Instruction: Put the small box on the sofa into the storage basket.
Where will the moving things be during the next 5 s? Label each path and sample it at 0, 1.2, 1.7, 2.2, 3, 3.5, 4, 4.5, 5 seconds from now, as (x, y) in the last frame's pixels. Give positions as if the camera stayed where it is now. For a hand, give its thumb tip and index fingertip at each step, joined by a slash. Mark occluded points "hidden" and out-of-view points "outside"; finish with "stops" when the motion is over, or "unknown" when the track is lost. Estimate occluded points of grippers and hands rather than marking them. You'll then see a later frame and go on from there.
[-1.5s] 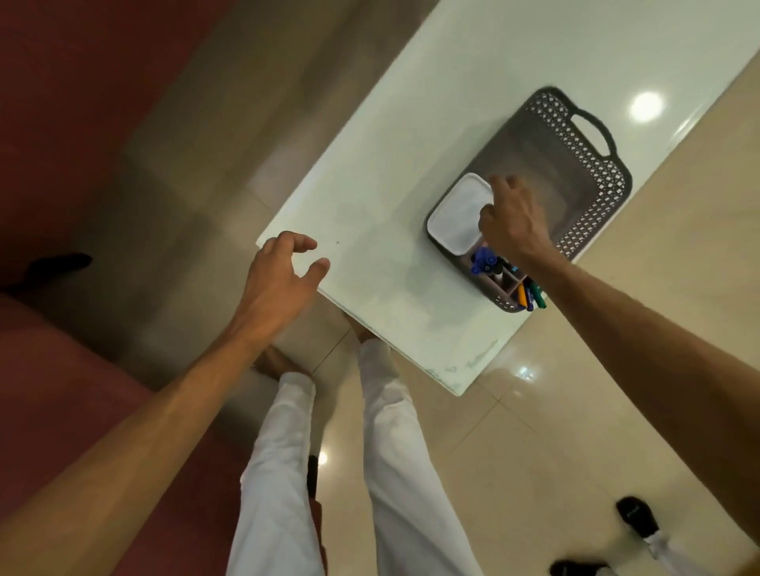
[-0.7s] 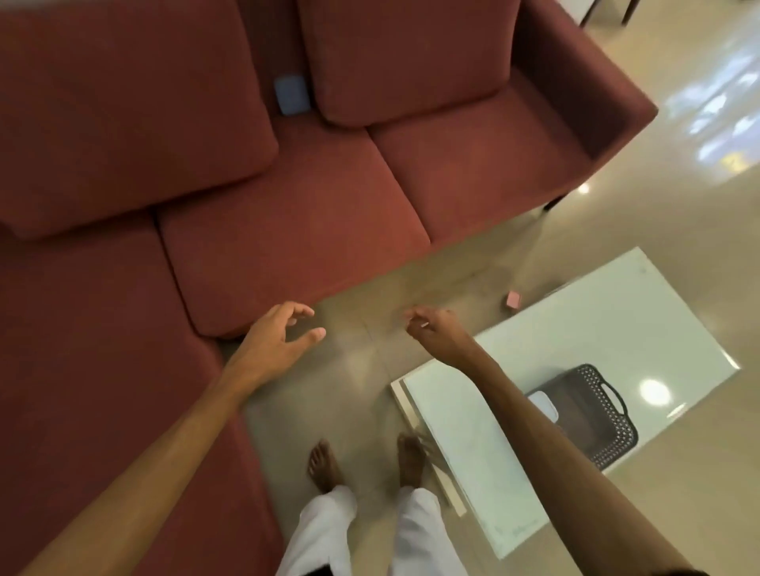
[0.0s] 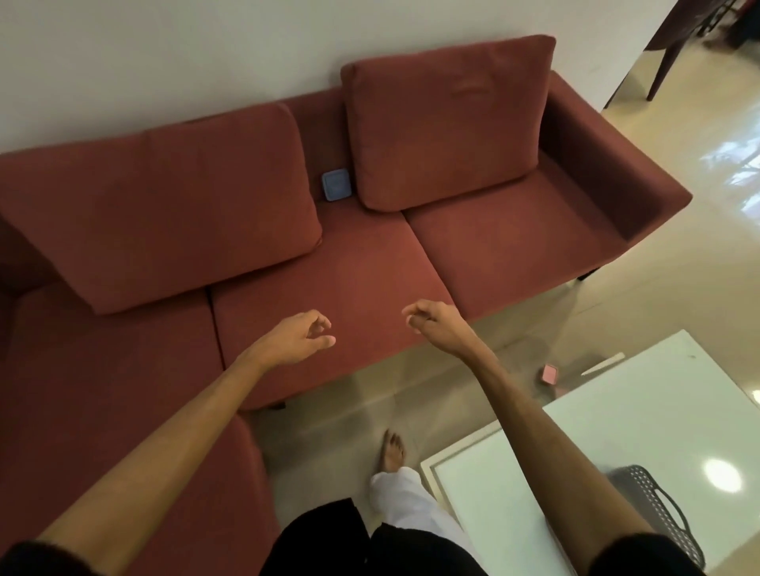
blue-gray square lidded box: (337, 184) (344, 179) (361, 229) (494, 338) (657, 533) (618, 506) stops
small pink box: (549, 375) (549, 375) (549, 375) (549, 375) (549, 375) (549, 375) (549, 375) (549, 375) (532, 377)
left hand: (334, 339)/(330, 328) (342, 192)/(328, 170) (365, 233)/(351, 238) (491, 338)/(487, 341) (551, 445)/(543, 447) (513, 401)/(510, 405) (520, 381)/(518, 384) (536, 365)/(533, 360) (529, 369)/(538, 370)
right hand: (414, 320)/(405, 320) (412, 221)/(406, 222) (433, 255)/(429, 256) (511, 344)/(514, 354) (676, 555)/(685, 551) (635, 528)/(654, 529) (593, 418)/(583, 413) (576, 350)/(576, 348) (546, 361)/(545, 359)

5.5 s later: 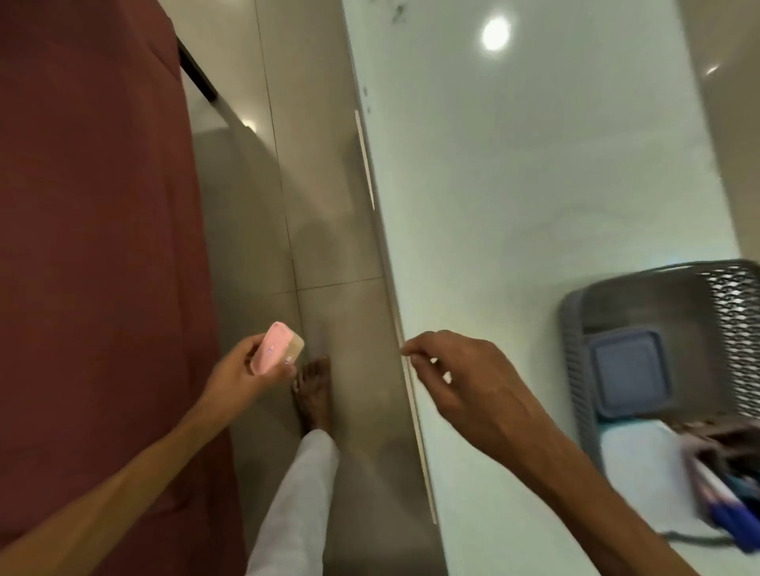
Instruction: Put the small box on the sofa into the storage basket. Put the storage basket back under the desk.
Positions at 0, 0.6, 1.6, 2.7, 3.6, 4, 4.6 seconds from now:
blue-gray square lidded box: (629, 372) (629, 372) (629, 372) (629, 372) outside outside outside
small pink box: (277, 348) outside outside (612, 307) outside outside outside
gray perforated storage basket: (671, 398) (671, 398) (671, 398) (674, 402) outside outside outside
left hand: (293, 369)/(274, 345) outside outside (722, 537)/(675, 518) outside outside outside
right hand: (423, 363)/(410, 362) outside outside (660, 311)/(652, 314) outside outside outside

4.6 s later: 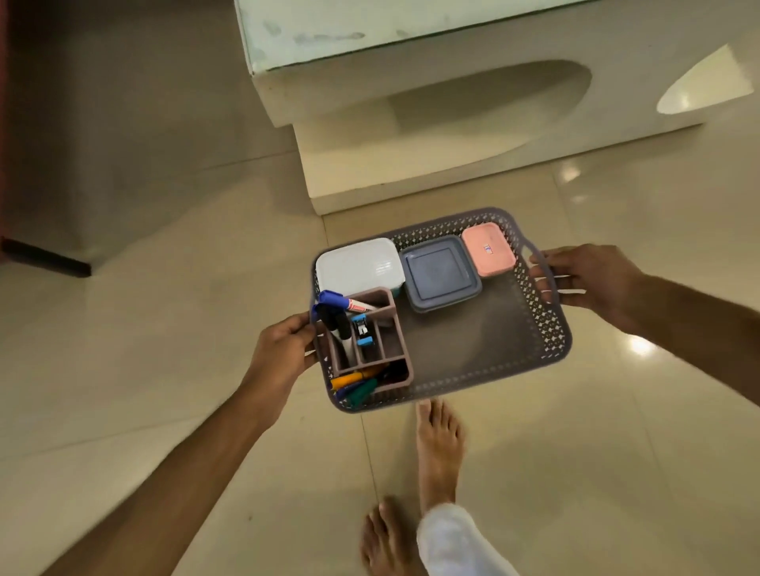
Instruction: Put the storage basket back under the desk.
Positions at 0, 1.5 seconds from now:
blue-gray square lidded box: (439, 273) (403, 99)
small pink box: (488, 249) (426, 109)
gray perforated storage basket: (439, 310) (401, 125)
left hand: (315, 322)/(334, 314) (342, 150)/(340, 148)
right hand: (548, 256)/(534, 258) (483, 119)/(482, 118)

